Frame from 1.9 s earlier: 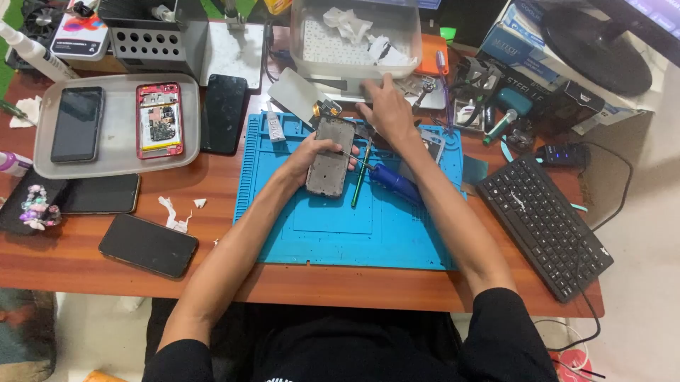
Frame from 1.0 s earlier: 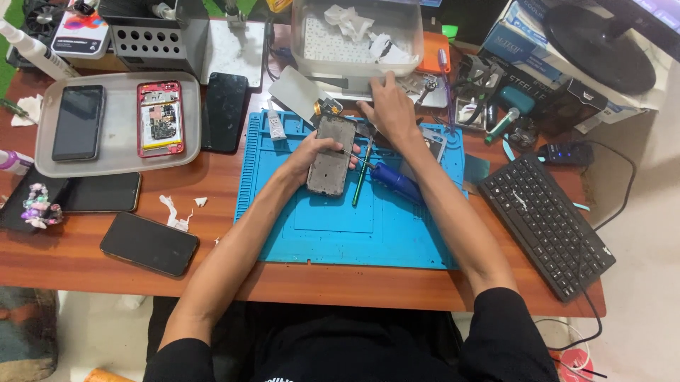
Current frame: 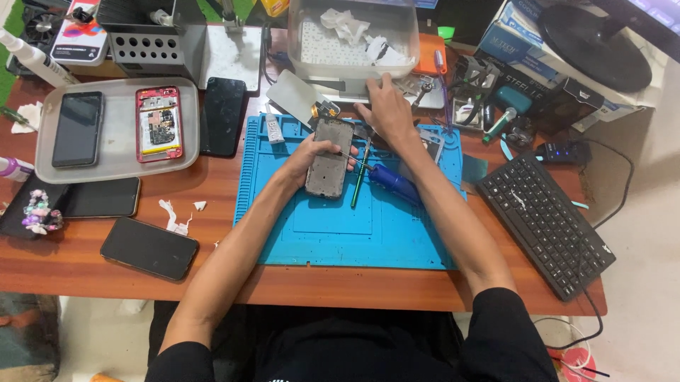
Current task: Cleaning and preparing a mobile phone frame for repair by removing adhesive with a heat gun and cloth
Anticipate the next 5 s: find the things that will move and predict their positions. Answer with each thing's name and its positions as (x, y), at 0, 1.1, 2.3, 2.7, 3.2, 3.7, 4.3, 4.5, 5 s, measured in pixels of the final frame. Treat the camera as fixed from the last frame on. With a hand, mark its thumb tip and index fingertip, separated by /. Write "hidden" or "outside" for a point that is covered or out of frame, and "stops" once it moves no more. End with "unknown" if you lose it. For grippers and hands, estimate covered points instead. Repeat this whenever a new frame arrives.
blue electric adhesive remover tool: (395, 184) (395, 184) (409, 174) (406, 175) (407, 178) (406, 182) (406, 188) stops
left hand: (347, 145)/(348, 131) (349, 148)/(348, 133) (326, 119)/(356, 133) (324, 116)/(353, 131) (322, 114)/(352, 131) (316, 114)/(348, 127) (310, 114)/(343, 123) stops
right hand: (358, 104)/(369, 89) (367, 164)/(379, 142) (391, 177)/(397, 163) (390, 178)/(397, 165) (387, 180)/(395, 168) (387, 187)/(394, 173) (385, 194)/(391, 180) stops

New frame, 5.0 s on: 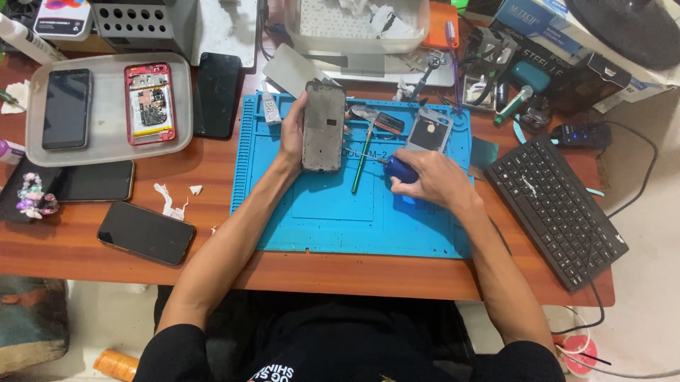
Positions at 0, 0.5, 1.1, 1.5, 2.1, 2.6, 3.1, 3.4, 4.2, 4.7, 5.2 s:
gray metal phone frame: (323, 127) (318, 123) (310, 114) (310, 113) (314, 116) (310, 117) (318, 120) (318, 118) (311, 97) stops
blue electric adhesive remover tool: (409, 174) (409, 180) (407, 175) (406, 174) (404, 180) (402, 184) (396, 187) (399, 181) (415, 161) stops
left hand: (304, 92)/(341, 99) (295, 89)/(333, 93) (282, 83)/(323, 83) (280, 81)/(323, 81) (286, 84)/(329, 86) (281, 86)/(325, 87) (290, 87)/(334, 88) (316, 97)/(339, 94) (327, 100)/(319, 81) (332, 97)/(325, 75) (329, 97)/(324, 77)
right hand: (385, 183)/(394, 167) (386, 190)/(392, 172) (387, 182)/(389, 166) (386, 182)/(391, 165) (381, 190)/(390, 173) (379, 193)/(386, 177) (374, 194)/(378, 176) (377, 188)/(383, 163) (397, 163)/(408, 147) (394, 169)/(403, 154) (395, 167)/(403, 153)

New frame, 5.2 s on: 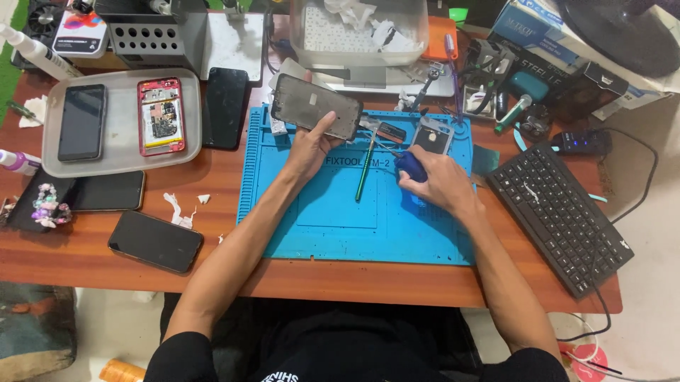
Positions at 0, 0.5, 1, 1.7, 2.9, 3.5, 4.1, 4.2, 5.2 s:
gray metal phone frame: (317, 107) (317, 107) (317, 108) (319, 109) (334, 118) (313, 116) (332, 158) (334, 158) (337, 155)
blue electric adhesive remover tool: (416, 172) (414, 174) (414, 175) (410, 177) (399, 182) (417, 165) (416, 167) (412, 172) (419, 181)
left hand: (333, 108)/(327, 89) (333, 109)/(326, 89) (333, 108)/(326, 88) (334, 111)/(329, 90) (341, 111)/(341, 93) (325, 107)/(311, 100) (339, 128)/(334, 140) (338, 129)/(325, 135) (352, 164)/(361, 172)
right hand: (398, 175)/(405, 161) (393, 179)/(401, 164) (394, 180)/(402, 164) (388, 181)/(397, 166) (377, 185)/(386, 167) (401, 168)/(412, 151) (398, 171)/(409, 154) (393, 178)/(402, 157) (393, 198)/(398, 181)

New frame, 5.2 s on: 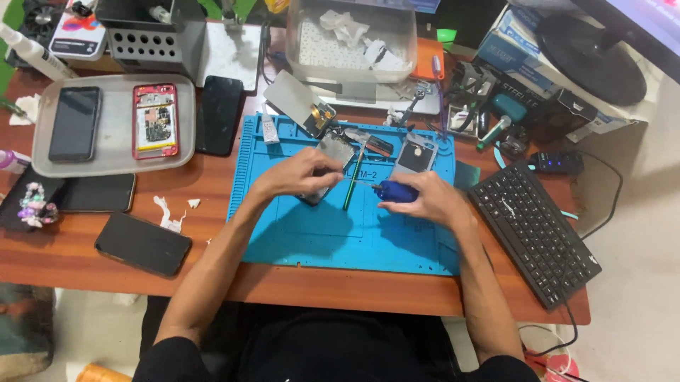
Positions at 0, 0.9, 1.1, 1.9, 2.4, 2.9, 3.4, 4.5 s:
gray metal phone frame: (326, 166) (313, 175) stops
blue electric adhesive remover tool: (404, 193) (412, 179) (422, 173) (417, 173) (415, 176) (409, 177) (407, 176) (421, 183)
small glue tube: (269, 127) (269, 127) (269, 127) (269, 127) (269, 127) (264, 126) (272, 133) (348, 163)
small white glue cap: hidden hidden hidden hidden hidden hidden (258, 115) (333, 145)
left hand: (340, 175)/(349, 183) (289, 151)/(296, 149) (326, 127)/(334, 124) (334, 137)/(332, 139) (265, 111)/(260, 99) (274, 123)/(258, 102) (279, 111)/(277, 105) (335, 145)/(349, 146)
right hand: (378, 208)/(384, 192) (391, 192)/(404, 177) (400, 181)/(416, 166) (405, 175)/(418, 154) (402, 176)/(415, 150) (394, 175)/(408, 148) (387, 169)/(398, 145) (346, 178)/(345, 163)

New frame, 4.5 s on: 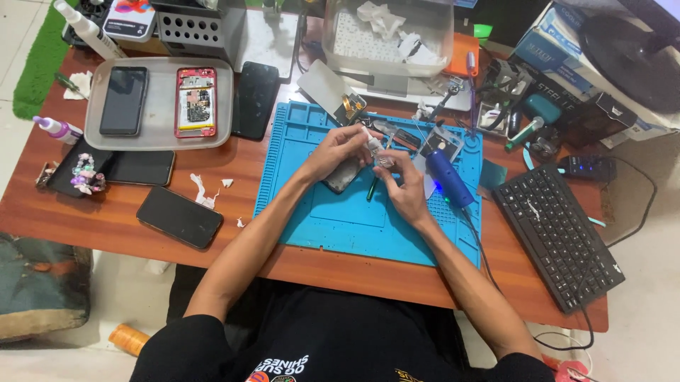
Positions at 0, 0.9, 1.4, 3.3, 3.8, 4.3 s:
small glue tube: (380, 153) (393, 159) (394, 157) (393, 149) stops
small white glue cap: (368, 135) (367, 147) (370, 148) (317, 139) stops
left hand: (369, 135)/(381, 137) (375, 152)/(379, 147) (371, 143)/(372, 152) (420, 226)/(452, 249) unknown
right hand: (375, 167)/(376, 153) (388, 162)/(379, 171) (390, 160)/(381, 171) (396, 155)/(388, 159) (392, 158)/(384, 161) (393, 160)/(387, 157)

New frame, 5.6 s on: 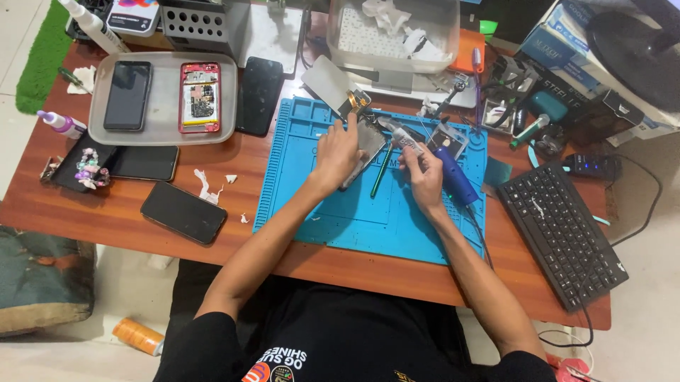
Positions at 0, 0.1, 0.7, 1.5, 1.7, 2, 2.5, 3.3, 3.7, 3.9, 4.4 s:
gray metal phone frame: (360, 153) (361, 153) (367, 135) (378, 168) stops
small glue tube: (406, 141) (407, 141) (422, 138) (386, 156) (379, 154) (376, 155) stops
left hand: (363, 155)/(352, 118) (364, 154)/(353, 123) (360, 142)/(358, 120) (353, 127)/(378, 141) (358, 131)/(382, 143) (361, 129)/(387, 150) stops
right hand: (405, 147)/(394, 162) (409, 145)/(397, 160) (416, 145)/(413, 131) (385, 162)/(386, 152) (380, 161)/(378, 147) (375, 159)/(373, 153) stops

